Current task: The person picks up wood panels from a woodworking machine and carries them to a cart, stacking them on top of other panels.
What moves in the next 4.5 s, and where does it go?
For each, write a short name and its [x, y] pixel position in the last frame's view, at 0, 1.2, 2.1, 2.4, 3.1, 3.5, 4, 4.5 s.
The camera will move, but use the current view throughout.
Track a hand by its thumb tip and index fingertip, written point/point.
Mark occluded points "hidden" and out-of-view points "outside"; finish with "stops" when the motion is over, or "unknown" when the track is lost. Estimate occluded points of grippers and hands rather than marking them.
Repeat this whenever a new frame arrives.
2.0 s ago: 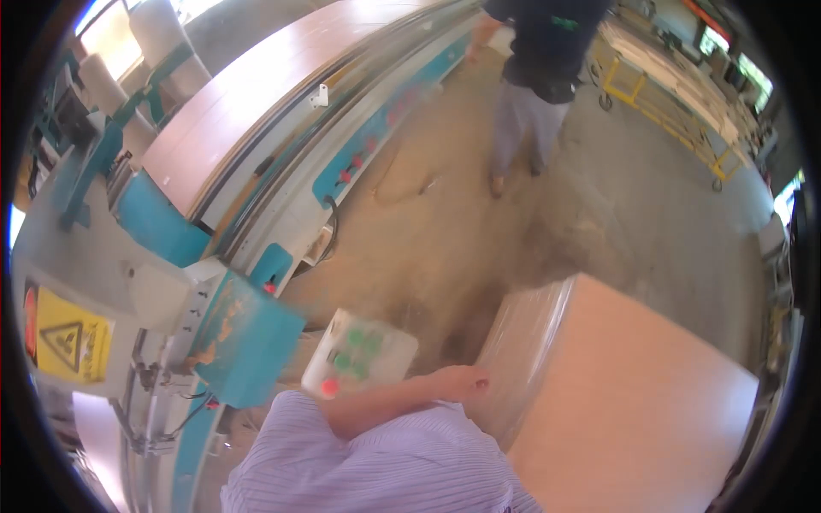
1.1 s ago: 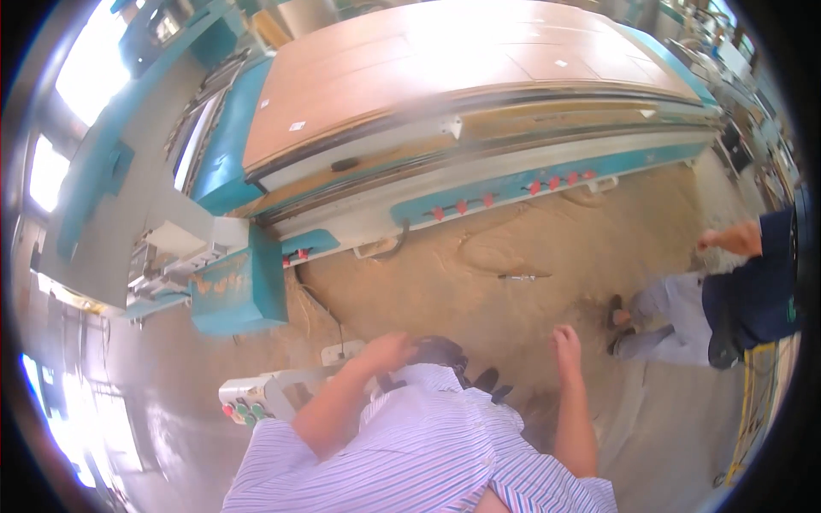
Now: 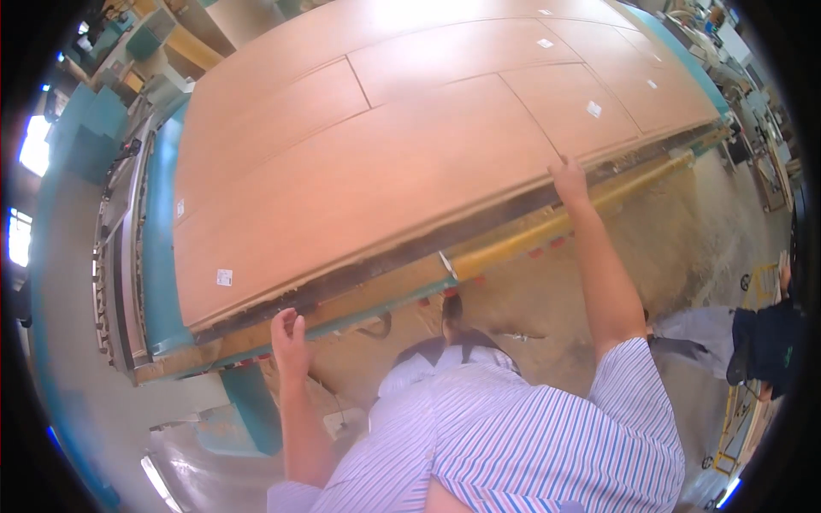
left hand: [299, 321]/[293, 313] [192, 292]/[184, 303] [312, 459]/[313, 463] outside outside outside/[275, 511] [209, 351]/[208, 350] [191, 301]/[184, 311]
right hand: [549, 168]/[559, 159] [558, 153]/[574, 159] [401, 140]/[399, 127] [382, 197]/[378, 182] [409, 303]/[404, 288] [443, 289]/[441, 274] [538, 185]/[553, 172] [544, 180]/[560, 170]

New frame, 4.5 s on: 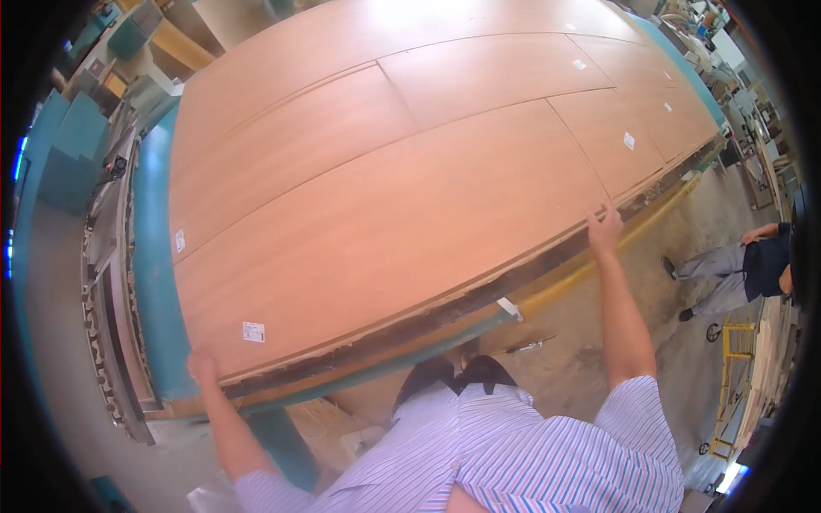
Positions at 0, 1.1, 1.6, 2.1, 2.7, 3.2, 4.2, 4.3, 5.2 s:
long rectangular wood panel with white label: [423, 214] [424, 246] [407, 241] [410, 254] [445, 297] [586, 317] [631, 452] [636, 452] [666, 472]
left hand: [202, 346]/[195, 355] [289, 390]/[307, 380] [319, 367]/[326, 358] [297, 386]/[307, 366] [272, 417]/[271, 387] [336, 437]/[334, 380] [655, 408]/[655, 403] [656, 404]/[655, 400] [703, 433]/[701, 432]
right hand: [588, 214]/[602, 203] [576, 229]/[584, 225] [561, 241]/[552, 239] [561, 234]/[552, 221] [598, 307]/[591, 286] [636, 409]/[642, 393] outside outside outside

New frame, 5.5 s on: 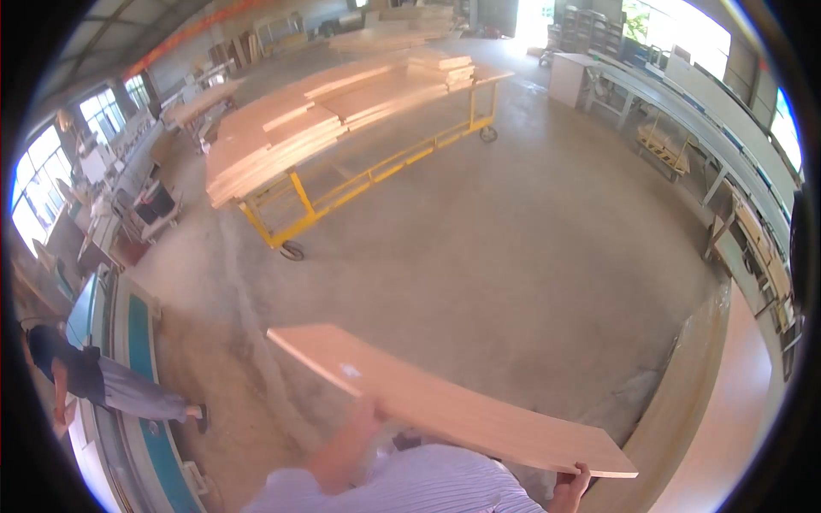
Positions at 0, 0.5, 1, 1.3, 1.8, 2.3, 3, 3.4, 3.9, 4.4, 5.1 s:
long rectangular wood panel with white label: [449, 410] [512, 301] [538, 221] [538, 187] [532, 159] [541, 155] [482, 87] [458, 81] [413, 64] [370, 62] [357, 65]
left hand: [380, 394]/[384, 388] [472, 282]/[471, 282] [490, 223]/[486, 224] [497, 195]/[493, 198] [510, 162]/[508, 164] [531, 166]/[522, 167] [490, 117]/[474, 117] [455, 103]/[441, 103] [408, 86]/[399, 89] [357, 80]/[357, 79] [341, 79]/[339, 80]
right hand: [579, 463]/[583, 451] [623, 369]/[618, 370] [624, 229]/[620, 231] [617, 186]/[613, 188] [602, 162]/[601, 160] [579, 135]/[575, 136] [549, 83]/[540, 83] [531, 77]/[522, 77] [484, 58]/[477, 58] [446, 50]/[441, 51] [423, 51]/[420, 53]

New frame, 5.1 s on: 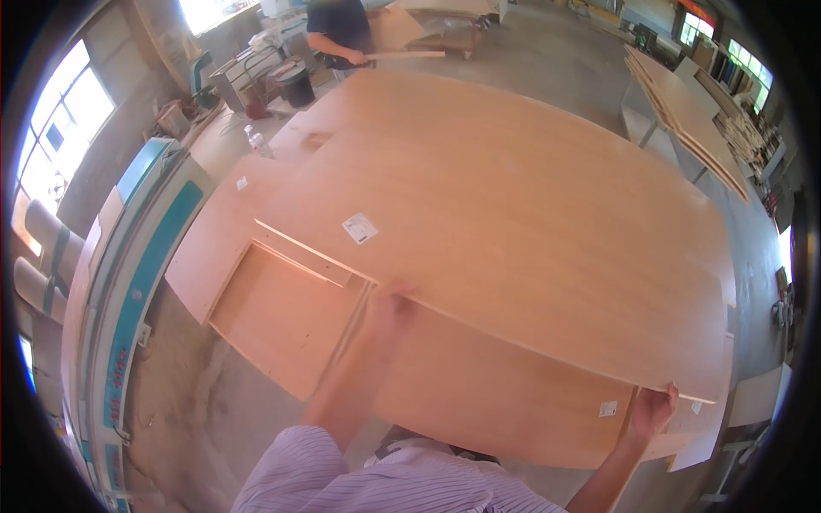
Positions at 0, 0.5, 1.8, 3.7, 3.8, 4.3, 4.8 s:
long rectangular wood panel with white label: [520, 250] [544, 214] [545, 187] [566, 162] [564, 161] [415, 280] outside
left hand: [405, 281]/[410, 267] [429, 218]/[431, 214] [481, 189]/[484, 186] [473, 169]/[469, 164] [460, 177]/[456, 171] [321, 437]/[301, 409] outside
right hand: [673, 383]/[673, 361] [677, 314]/[678, 302] [653, 278]/[653, 275] [677, 255]/[675, 249] [689, 259]/[687, 248] [647, 314]/[643, 286] [465, 481]/[424, 459]

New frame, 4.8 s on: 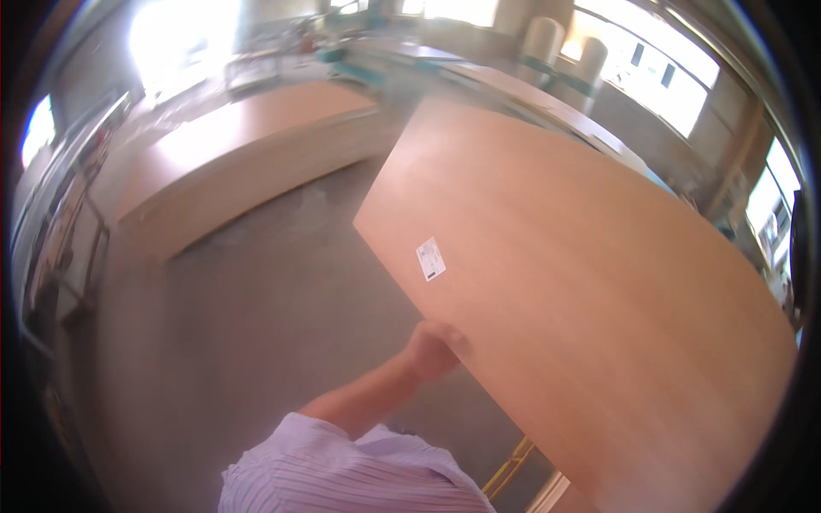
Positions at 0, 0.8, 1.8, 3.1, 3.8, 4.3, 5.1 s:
long rectangular wood panel with white label: [584, 301] [224, 317] [122, 192] [133, 136] [152, 128] [168, 103] [200, 79]
left hand: [455, 333]/[479, 312] [167, 388]/[169, 389] [88, 261]/[89, 260] [106, 147]/[110, 146] [129, 135]/[131, 137] [145, 111]/[146, 112] [182, 81]/[183, 81]
right hand: outside/[668, 492] [260, 242]/[261, 240] [115, 157]/[118, 153] [128, 116]/[133, 113] [156, 107]/[158, 107] [173, 86]/[174, 86] [202, 67]/[204, 67]

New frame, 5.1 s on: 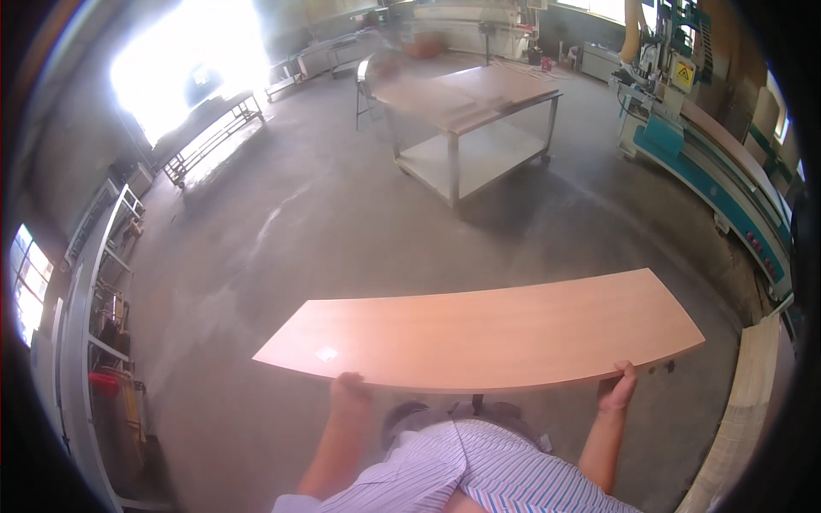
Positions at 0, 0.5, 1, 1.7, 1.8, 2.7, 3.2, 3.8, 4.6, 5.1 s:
long rectangular wood panel with white label: [485, 337] [444, 167] [440, 114] [436, 102] [438, 104] [439, 110] [437, 116] [457, 122] [457, 122] hidden
left hand: [352, 377]/[356, 369] [346, 170]/[348, 167] [378, 99]/[382, 97] [394, 81]/[398, 83] [395, 82]/[399, 84] [384, 102]/[386, 109] [392, 99]/[394, 104] [394, 100]/[394, 103] [522, 182]/[526, 189] [627, 214]/[629, 217]
right hand: [621, 366]/[620, 356] [531, 178]/[537, 170] [495, 117]/[503, 117] [458, 99]/[467, 100] [456, 103]/[465, 104] [433, 123]/[438, 128] [465, 136]/[465, 138] [452, 133]/[456, 136] [464, 293]/[466, 295] [529, 317]/[525, 322]

